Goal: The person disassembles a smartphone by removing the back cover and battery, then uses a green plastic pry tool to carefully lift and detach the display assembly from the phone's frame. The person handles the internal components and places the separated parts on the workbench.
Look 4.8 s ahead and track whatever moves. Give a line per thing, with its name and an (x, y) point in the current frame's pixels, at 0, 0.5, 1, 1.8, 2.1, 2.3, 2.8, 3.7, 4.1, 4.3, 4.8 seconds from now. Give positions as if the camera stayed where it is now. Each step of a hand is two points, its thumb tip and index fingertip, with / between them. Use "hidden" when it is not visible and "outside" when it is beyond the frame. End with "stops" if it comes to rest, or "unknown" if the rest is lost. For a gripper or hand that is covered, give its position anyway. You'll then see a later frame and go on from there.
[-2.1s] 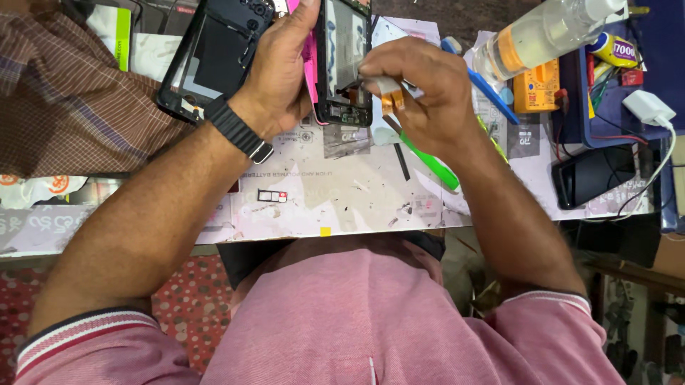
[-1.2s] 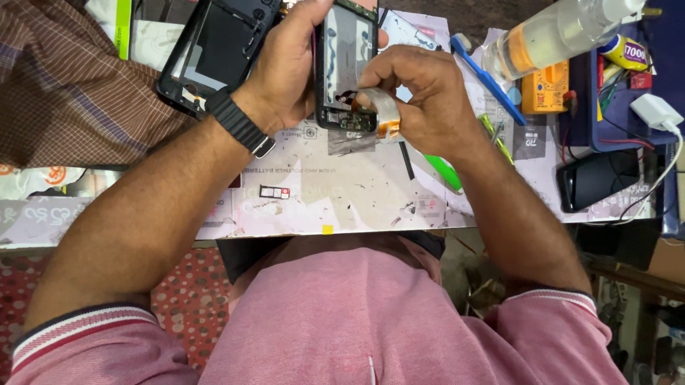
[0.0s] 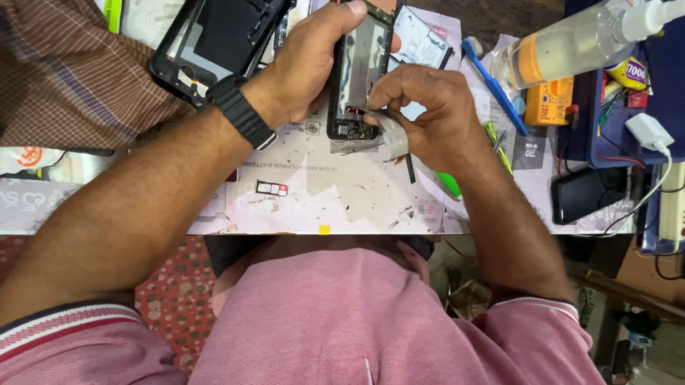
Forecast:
left hand: (352, 4)/(387, 24) (356, 12)/(389, 30) (362, 18)/(390, 42) (355, 14)/(384, 37) (351, 13)/(382, 34) (350, 12)/(380, 32) (348, 6)/(377, 28) outside/(375, 40) outside/(378, 37) outside/(379, 39) (342, 1)/(373, 40)
right hand: (366, 119)/(375, 104) (368, 120)/(368, 108) (375, 114)/(370, 109) (371, 112)/(374, 88) (367, 115)/(374, 91) (369, 115)/(371, 102) (373, 117)/(368, 111) (380, 112)/(386, 89) (378, 108)/(378, 108) (373, 112)/(378, 109) (386, 116)/(391, 99)

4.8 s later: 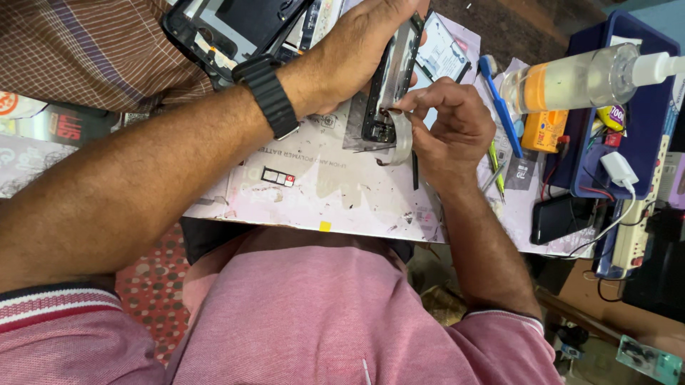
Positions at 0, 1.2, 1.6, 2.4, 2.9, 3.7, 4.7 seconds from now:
black phone midframe with silver plate: (393, 75) (404, 73) (405, 71) (420, 52) (429, 53) (411, 62) (414, 66)
pink-backed display with flex cable: hidden (377, 74) (385, 70) (399, 57) (399, 58) (380, 57) (381, 58)
left hand: outside/(419, 34) outside/(429, 24) outside/(433, 6) outside/(416, 10) (427, 11)/(419, 32) outside/(421, 3) outside/(436, 2)
right hand: (412, 117)/(425, 101) (419, 119)/(408, 111) (417, 100)/(433, 64) (383, 116)/(440, 63) (382, 122)/(444, 61) (442, 121)/(450, 69) (434, 113)/(444, 60)

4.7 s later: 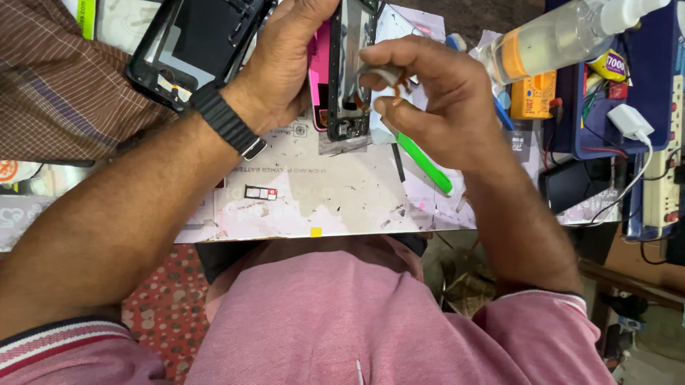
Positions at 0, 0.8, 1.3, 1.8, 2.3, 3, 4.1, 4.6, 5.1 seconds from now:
black phone midframe with silver plate: (352, 66) (352, 68) (352, 61) (355, 59) (354, 57) (352, 57) (341, 59) (338, 59) (335, 58)
pink-backed display with flex cable: (320, 66) (318, 67) (315, 61) (317, 55) (318, 53) (316, 52) (307, 56) (304, 56) (301, 55)
left hand: outside/(361, 4) outside/(370, 9) outside/(364, 14) outside outside outside/(364, 8) outside/(359, 10) outside/(355, 22) outside/(356, 22)
right hand: (382, 106)/(374, 55) (356, 101)/(370, 64) (362, 110)/(373, 44) (367, 104)/(377, 42) (377, 103)/(373, 96) (364, 102)/(362, 91) (348, 107)/(350, 72) (347, 104)/(357, 47) (348, 117)/(357, 45)

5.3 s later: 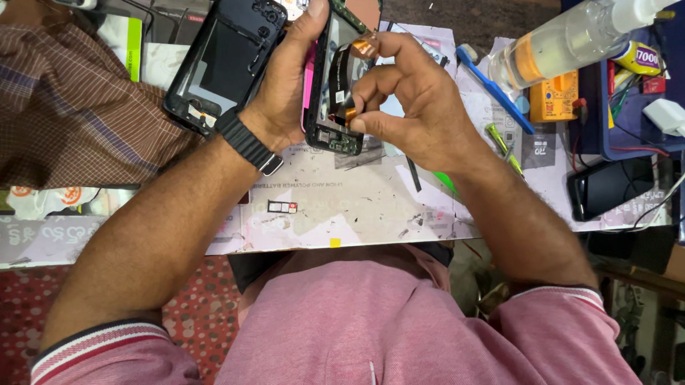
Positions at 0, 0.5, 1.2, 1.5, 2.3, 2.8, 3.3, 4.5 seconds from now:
black phone midframe with silver plate: (340, 77) (340, 77) (335, 74) (337, 69) (345, 68) (369, 61) (404, 59) (492, 58)
pink-backed display with flex cable: (309, 77) (307, 77) (302, 76) (302, 72) (316, 67) (331, 63) (332, 62) (325, 30)
left hand: (311, 1)/(363, 44) outside/(366, 39) outside/(356, 25) outside/(352, 21) (312, 8)/(345, 15) (328, 12)/outside (326, 16)/outside outside/(342, 2)
right hand: (352, 127)/(359, 56) (349, 118)/(369, 53) (354, 115)/(372, 75) (355, 116)/(358, 99) (342, 103)/(371, 49) (358, 90)/(381, 35) (401, 93)/(418, 17) (550, 104)/(472, 63)

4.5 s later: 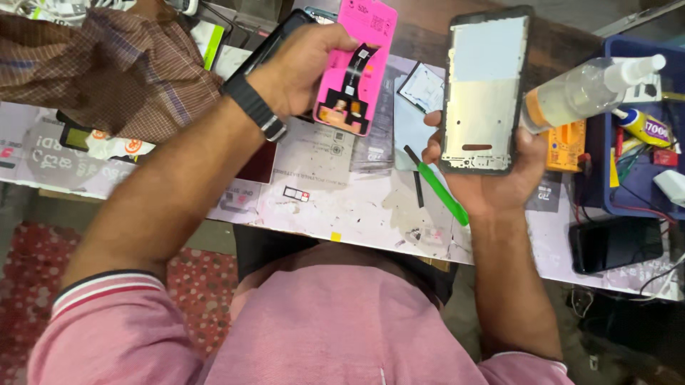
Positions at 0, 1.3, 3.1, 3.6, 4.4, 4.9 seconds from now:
black phone midframe with silver plate: (484, 92) (448, 108) hidden (320, 135) (409, 150) (414, 143)
pink-backed display with flex cable: (356, 66) (302, 73) hidden hidden (306, 39) (306, 39)
left hand: (351, 36)/(374, 47) (296, 44)/(294, 28) unknown
right hand: (531, 132)/(469, 97) (503, 137)/(433, 114) (334, 208)/(335, 188) (447, 168)/(460, 143) (435, 155)/(428, 139) (444, 146)/(437, 134)

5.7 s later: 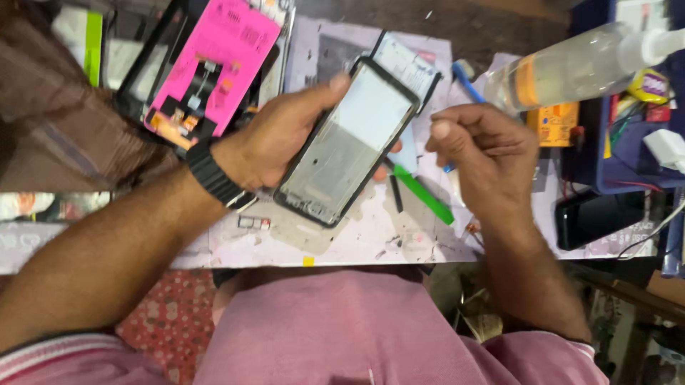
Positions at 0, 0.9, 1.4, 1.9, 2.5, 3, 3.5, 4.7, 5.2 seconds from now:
black phone midframe with silver plate: (347, 142) (333, 122) (326, 95) (370, 85) (313, 20) (306, 58) (376, 68) (343, 54) (268, 13)
left hand: (343, 71)/(398, 105) (299, 17)/(388, 77) (313, 13)/(382, 48) (391, 80)/(373, 20) (297, 7)/(376, 4) (277, 43)/(371, 34) (374, 125)/outside (328, 38)/(348, 10) outside
right hand: (438, 129)/(439, 124) (355, 248)/(493, 184) (422, 132)/(474, 85) (430, 20)/outside (395, 143)/(479, 37) (407, 175)/(557, 89) (420, 51)/(413, 26) (366, 176)/(377, 133) (300, 172)/(291, 167)

